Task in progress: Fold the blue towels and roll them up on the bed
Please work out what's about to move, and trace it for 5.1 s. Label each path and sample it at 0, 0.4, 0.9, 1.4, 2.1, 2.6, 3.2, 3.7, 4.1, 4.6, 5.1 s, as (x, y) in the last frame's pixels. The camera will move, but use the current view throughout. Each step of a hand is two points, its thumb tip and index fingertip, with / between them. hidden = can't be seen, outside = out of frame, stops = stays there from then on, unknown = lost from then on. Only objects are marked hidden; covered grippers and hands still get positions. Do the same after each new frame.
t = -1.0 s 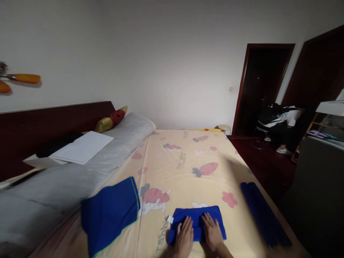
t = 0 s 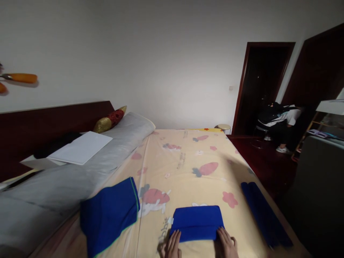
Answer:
dark blue towel: (197, 224) (197, 215) (195, 214) (197, 213) (197, 216) (196, 217) (197, 215) (204, 226) (202, 237) (219, 233) (254, 197)
left hand: (175, 250)/(181, 232) (186, 223)/(189, 212) (180, 217)/(180, 208) unknown
right hand: (220, 246)/(215, 231) (209, 222)/(205, 211) (210, 212)/(210, 205) (215, 225)/(212, 214) (205, 221)/(202, 208) (201, 226)/(198, 210) (214, 219)/(210, 210) (211, 216)/(204, 203) (205, 233)/(194, 221) (226, 223)/(219, 210) (260, 178)/(259, 172)

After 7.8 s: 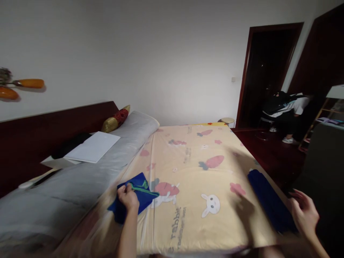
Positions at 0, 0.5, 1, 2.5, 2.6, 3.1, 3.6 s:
blue towel with green trim: (133, 196) hidden (257, 236) (210, 178) (209, 193) (208, 202) (208, 197)
left hand: (132, 180)/(129, 185) (194, 184)/(195, 184) (223, 206)/(220, 215) (158, 183)/(159, 182) (164, 206)/(163, 210) (166, 216)/(164, 215) (153, 209)/(155, 208)
right hand: (292, 198)/(295, 191) (228, 210)/(224, 209) (226, 206)/(226, 209) (255, 174)/(255, 175) (253, 196)/(254, 197) (261, 211)/(262, 215) (271, 200)/(271, 200)

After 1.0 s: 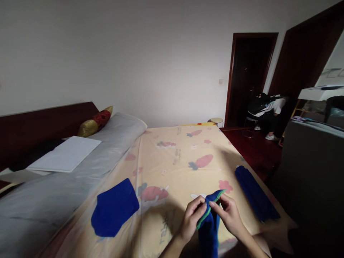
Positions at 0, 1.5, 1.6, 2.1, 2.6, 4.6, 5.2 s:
blue towel with green trim: (209, 226) (192, 173) (192, 190) (194, 201) (194, 196) (194, 195) (195, 203)
left hand: (207, 204)/(205, 213) (143, 188)/(145, 187) (150, 212)/(150, 216) (153, 222)/(152, 222) (139, 217)/(140, 215) (146, 227)/(142, 237) (143, 241)/(140, 248)
right hand: (210, 204)/(211, 207) (239, 171)/(239, 171) (238, 191)/(239, 192) (246, 205)/(247, 208) (254, 194)/(254, 193) (246, 212)/(247, 215) unknown

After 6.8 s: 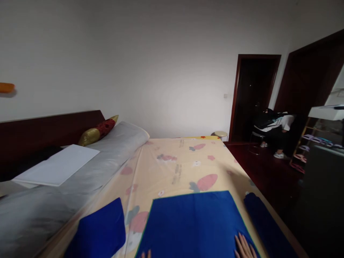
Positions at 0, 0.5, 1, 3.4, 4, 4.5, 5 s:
blue towel with green trim: (193, 229) (194, 221) (194, 217) (201, 232) (200, 255) (196, 189) (199, 239)
right hand: (233, 249)/(232, 236) (200, 232)/(199, 222) (204, 227)/(203, 217) unknown

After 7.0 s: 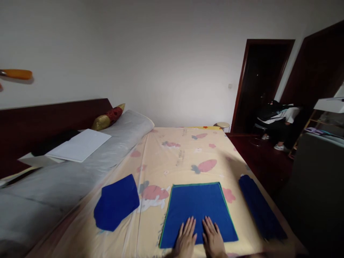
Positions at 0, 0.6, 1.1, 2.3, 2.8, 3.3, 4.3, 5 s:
blue towel with green trim: (198, 212) (198, 211) (196, 203) (198, 212) (198, 212) (197, 212) (197, 208) (197, 208)
left hand: (192, 234)/(195, 220) (192, 228)/(194, 214) (193, 201)/(195, 192) (170, 236)/(172, 223) unknown
right hand: (205, 233)/(204, 220) (206, 229)/(204, 217) (198, 201)/(197, 192) (232, 237)/(227, 223) unknown

